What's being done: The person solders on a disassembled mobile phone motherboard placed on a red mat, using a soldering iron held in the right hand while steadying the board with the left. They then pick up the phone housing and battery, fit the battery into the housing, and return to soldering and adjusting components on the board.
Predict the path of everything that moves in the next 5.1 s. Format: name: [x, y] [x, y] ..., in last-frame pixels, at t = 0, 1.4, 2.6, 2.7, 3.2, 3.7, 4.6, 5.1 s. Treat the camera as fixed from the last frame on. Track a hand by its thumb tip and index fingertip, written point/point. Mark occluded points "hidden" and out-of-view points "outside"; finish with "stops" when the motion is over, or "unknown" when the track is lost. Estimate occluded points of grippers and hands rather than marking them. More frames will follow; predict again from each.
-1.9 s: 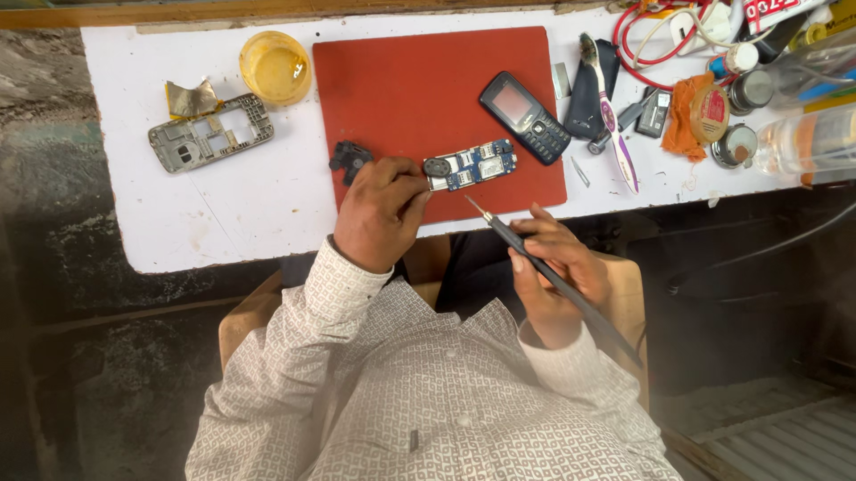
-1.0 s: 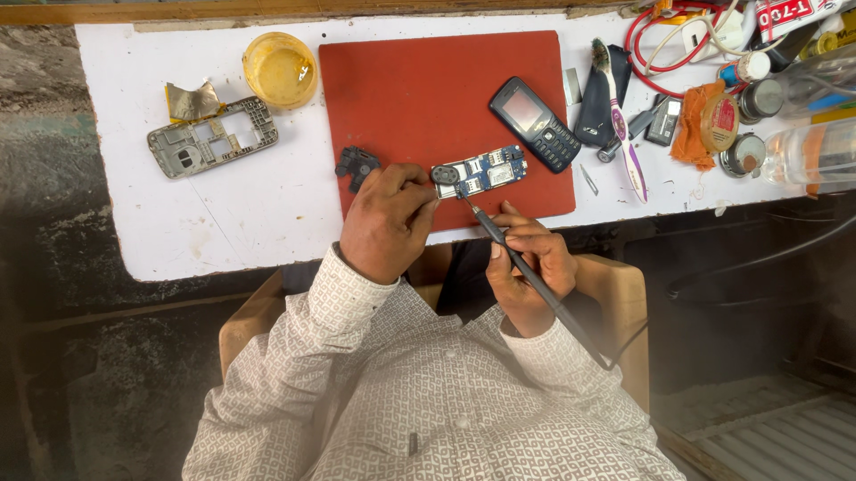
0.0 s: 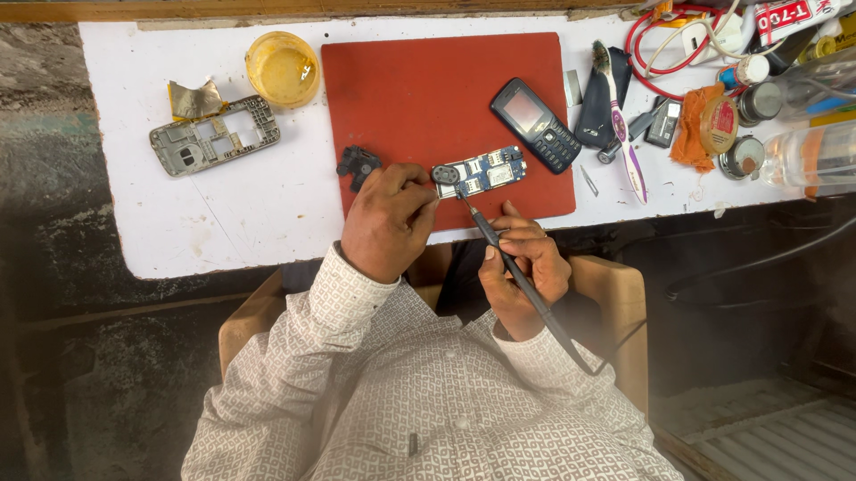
right hand: [490, 242]/[506, 244] [489, 241]/[501, 237] [488, 244]/[495, 236] stops

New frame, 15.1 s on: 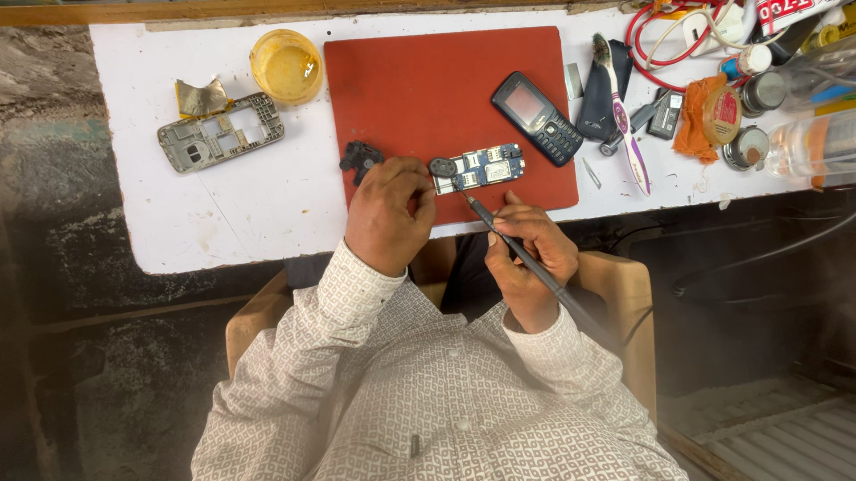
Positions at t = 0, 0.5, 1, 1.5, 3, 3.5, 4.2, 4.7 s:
black soldering iron: [535, 266] [535, 266] [542, 261] [544, 261] [522, 246] [508, 275] stops
blue phone motherboard: [480, 168] [481, 168] [480, 167] [479, 166] [450, 176] [465, 176] stops
small oval phone speaker: [443, 167] [442, 166] [442, 166] [443, 166] [395, 183] [412, 187] stops
left hand: [425, 193]/[426, 191] [426, 193]/[426, 191] [425, 192]/[426, 191] [427, 193]/[425, 190] [382, 199]/[377, 198] [403, 209]/[399, 204] [407, 212]/[404, 211] [405, 211]/[404, 211]
right hand: [492, 232]/[498, 225] [491, 232]/[497, 226] [500, 229]/[507, 222] [501, 228]/[511, 222] [475, 227]/[496, 206] [477, 251]/[483, 232] stops

